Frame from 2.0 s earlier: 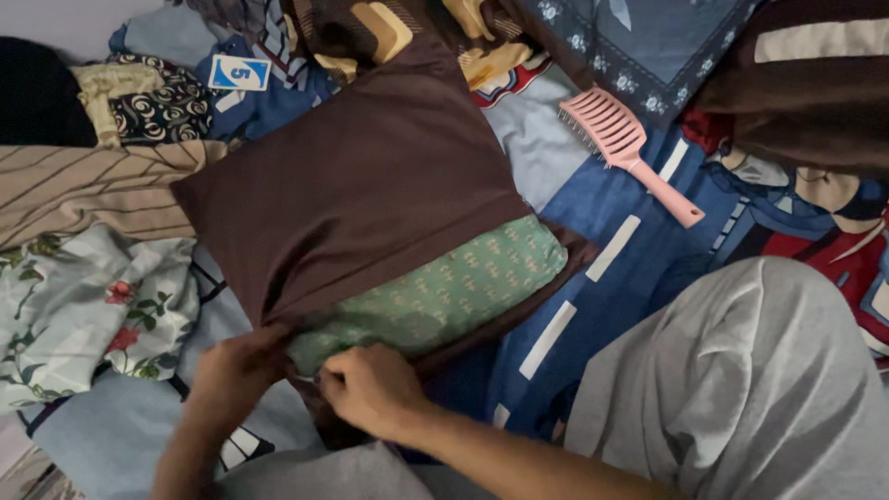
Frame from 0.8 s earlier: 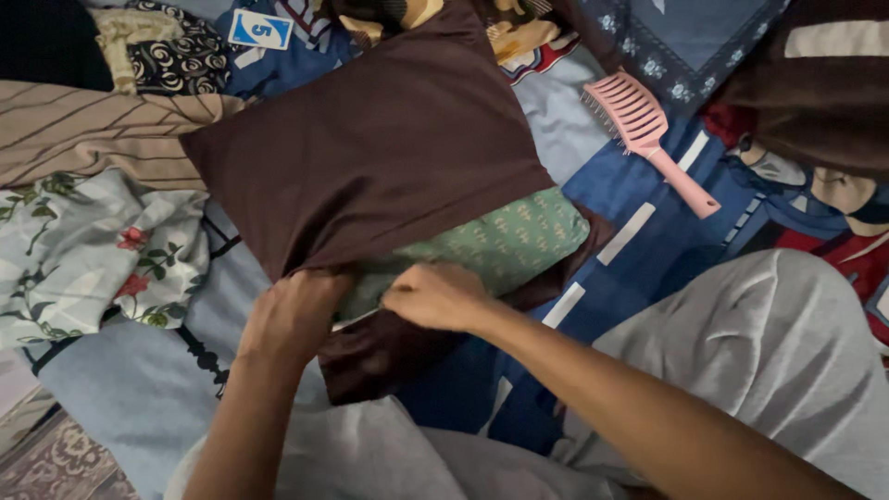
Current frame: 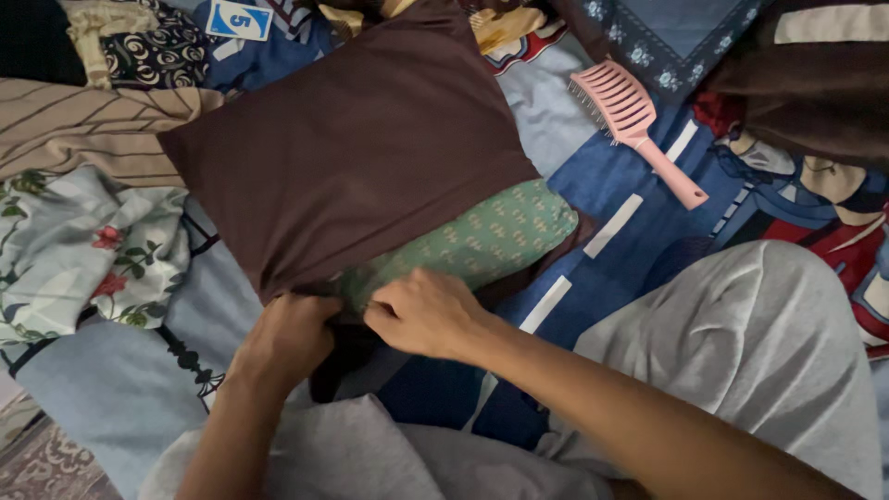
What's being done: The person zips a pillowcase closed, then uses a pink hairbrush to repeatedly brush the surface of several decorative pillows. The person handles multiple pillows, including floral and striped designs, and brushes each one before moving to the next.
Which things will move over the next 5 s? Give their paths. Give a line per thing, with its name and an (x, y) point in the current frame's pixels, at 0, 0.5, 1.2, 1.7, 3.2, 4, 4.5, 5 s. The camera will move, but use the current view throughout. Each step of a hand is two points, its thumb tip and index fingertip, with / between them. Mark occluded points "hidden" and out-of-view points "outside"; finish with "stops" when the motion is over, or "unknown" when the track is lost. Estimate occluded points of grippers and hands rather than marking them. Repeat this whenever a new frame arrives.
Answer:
left hand: (316, 320)/(338, 310) (280, 338)/(312, 319) (483, 226)/(522, 205) (505, 253)/(536, 231) (321, 359)/(294, 331) (290, 329)/(260, 331) (258, 336)/(253, 317) (447, 251)/(448, 230)
right hand: (376, 308)/(398, 324) (493, 304)/(501, 295) (536, 265)/(536, 256) (550, 249)/(559, 250) (559, 167)/(551, 151) (565, 165)/(556, 151) (556, 169)/(556, 157) (550, 174)/(545, 159)

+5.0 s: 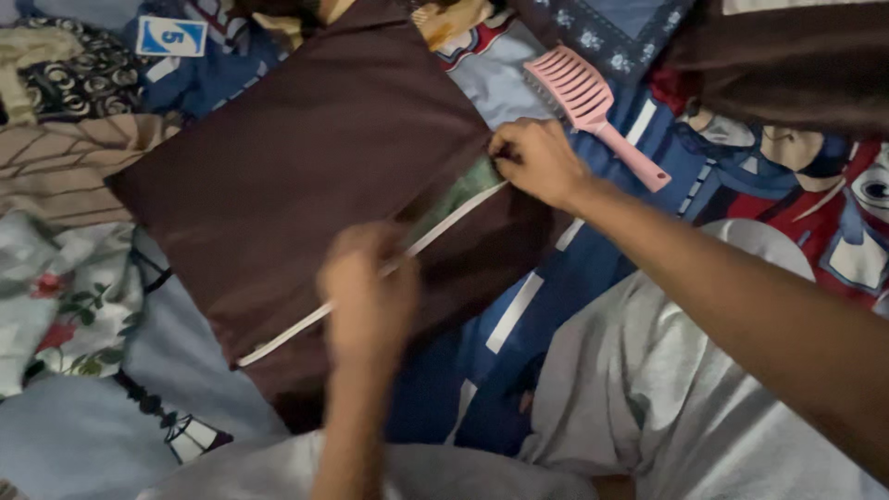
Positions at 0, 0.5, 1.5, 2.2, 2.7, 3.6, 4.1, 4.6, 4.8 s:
blue floral pillow with brown zippered back: (338, 208) (340, 214) (352, 185) (353, 192) (353, 182) (348, 193) (339, 197) (328, 205) (330, 207)
left hand: (398, 260)/(397, 239) (510, 158)/(494, 141) (492, 162)/(483, 146) (473, 194)/(479, 174) (490, 160)/(477, 161) (421, 190)/(411, 197) (396, 223)/(389, 223) (339, 270)/(332, 268) (339, 276)/(331, 277)
right hand: (502, 167)/(497, 152) (510, 149)/(495, 132) (504, 151)/(501, 143) (506, 144)/(504, 134) (502, 144)/(502, 133) (510, 150)/(500, 140) (443, 180)/(432, 177) (412, 197)/(400, 189) (377, 222)/(375, 219)

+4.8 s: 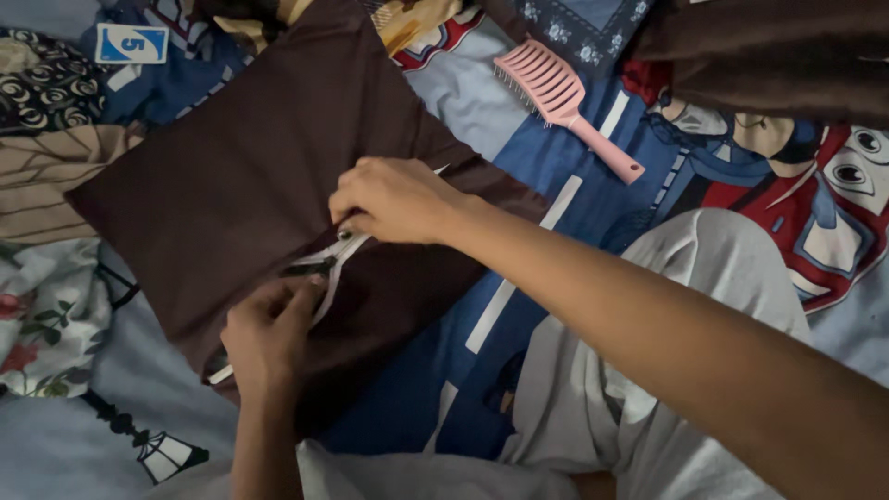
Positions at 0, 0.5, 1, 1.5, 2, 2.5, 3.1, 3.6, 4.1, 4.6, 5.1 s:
blue floral pillow with brown zippered back: (299, 215) (290, 227) (296, 218) (288, 223) (278, 218) (293, 219) (298, 228) (293, 227) (293, 219) (307, 225) (289, 212)
left hand: (311, 285)/(305, 285) (225, 357)/(223, 357) (200, 359)/(206, 369) (172, 386)/(169, 403) (260, 331)/(226, 313) (245, 339)/(235, 329) (225, 367)/(221, 352) (208, 372)/(216, 364) (240, 317)/(216, 292) (312, 264)/(255, 246) (178, 304)/(117, 322)
right hand: (347, 229)/(345, 226) (342, 207)/(336, 205) (238, 323)/(220, 311) (234, 313)/(233, 311) (251, 308)/(237, 307) (322, 263)/(308, 256) (464, 183)/(446, 160) (480, 175)/(470, 163) (418, 177)/(411, 161) (327, 274)/(301, 227) (436, 155)/(449, 107)

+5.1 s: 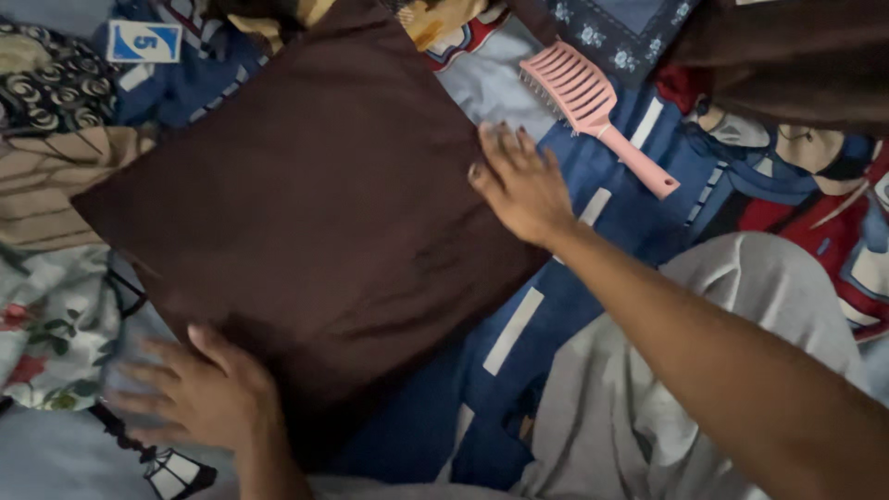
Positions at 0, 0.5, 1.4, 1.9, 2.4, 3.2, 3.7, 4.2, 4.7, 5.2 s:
blue floral pillow with brown zippered back: (313, 225) (308, 231) (308, 225) (322, 236) (318, 232) (175, 102) (342, 256) (391, 306) (392, 313) (380, 293)
left hand: (196, 321)/(134, 337) (369, 306)/(290, 293) (341, 254)/(265, 221) (261, 208)/(205, 185) (160, 253)/(111, 277) (24, 305)/outside (107, 385)/(126, 337) (208, 407)/(220, 360) (395, 342)/(352, 294) (307, 354)/(195, 381)
right hand: (468, 167)/(483, 115) (355, 305)/(330, 246) (278, 263)/(254, 206) (240, 207)/(221, 167) (367, 89)/(364, 35) (444, 55)/outside (590, 161)/(558, 108) (573, 222)/(537, 218) (463, 333)/(441, 265) (542, 264)/(566, 222)

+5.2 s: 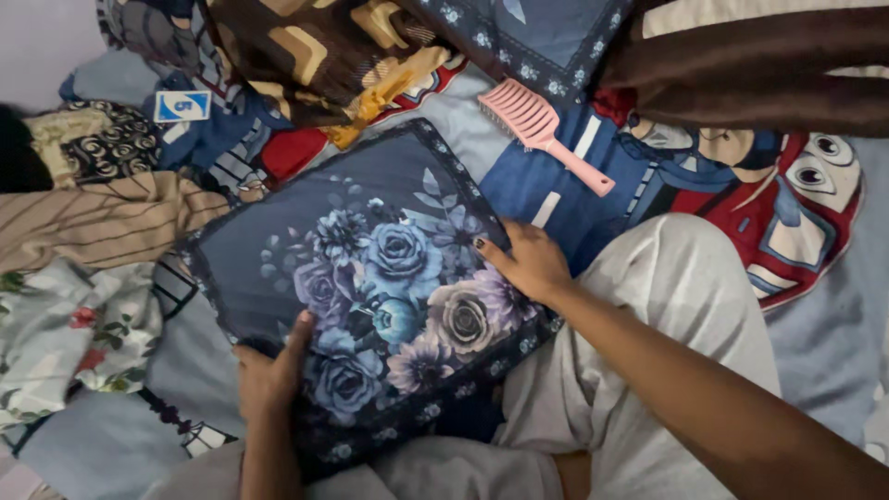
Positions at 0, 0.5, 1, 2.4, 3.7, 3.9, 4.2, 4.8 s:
blue floral pillow with brown zippered back: (372, 285) (360, 286) (332, 255) (319, 246) stops
pink hairbrush: (542, 133) (542, 133) (542, 133) (326, 192) (397, 196) (389, 253) (489, 217) (448, 229)
left hand: (310, 321)/(233, 347) (262, 301)/(189, 318) (414, 273)/(343, 236) (291, 292)/(241, 272) (299, 323)/(224, 294) (299, 323)/(225, 296) (294, 325)/(223, 298) (237, 317)/(219, 313)
right hand: (480, 245)/(503, 215) (475, 223)/(489, 208) (511, 213)/(510, 182) (362, 226)/(340, 198) (413, 245)/(404, 209) (425, 298)/(411, 269) (495, 264)/(492, 231) (476, 271)/(468, 254)

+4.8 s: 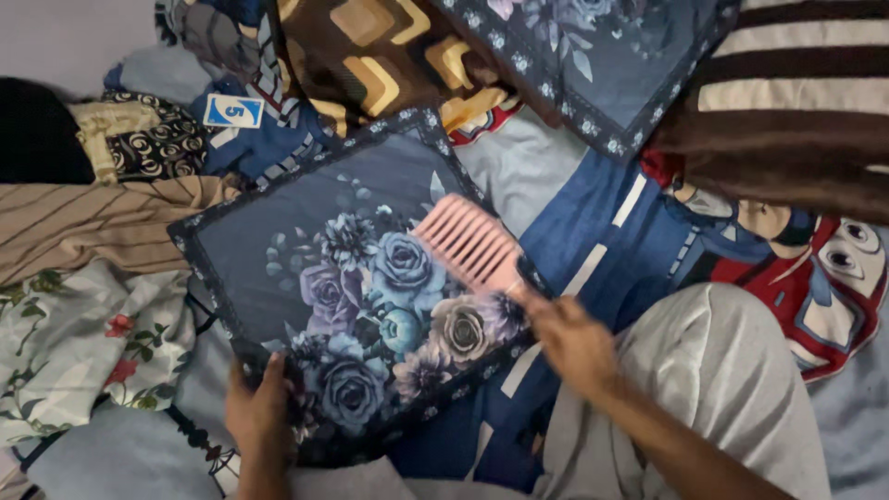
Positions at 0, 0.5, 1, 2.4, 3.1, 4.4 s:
blue floral pillow with brown zippered back: (364, 285) (367, 279) (372, 296) outside outside outside
pink hairbrush: (500, 274) (581, 226) stops
brown and cream striped pillow: (792, 86) (792, 86) (792, 86) (792, 86) (884, 58) (806, 190)
left hand: (279, 357)/(255, 348) (315, 351)/(243, 385) (305, 346)/(293, 347) (567, 28)/outside (631, 143)/(599, 115) (543, 213)/(558, 193)
right hand: (538, 325)/(530, 306) (507, 284)/(536, 252) (510, 286)/(506, 291) (749, 28)/(765, 32) (792, 156)/(793, 112) (700, 312)/(723, 235)

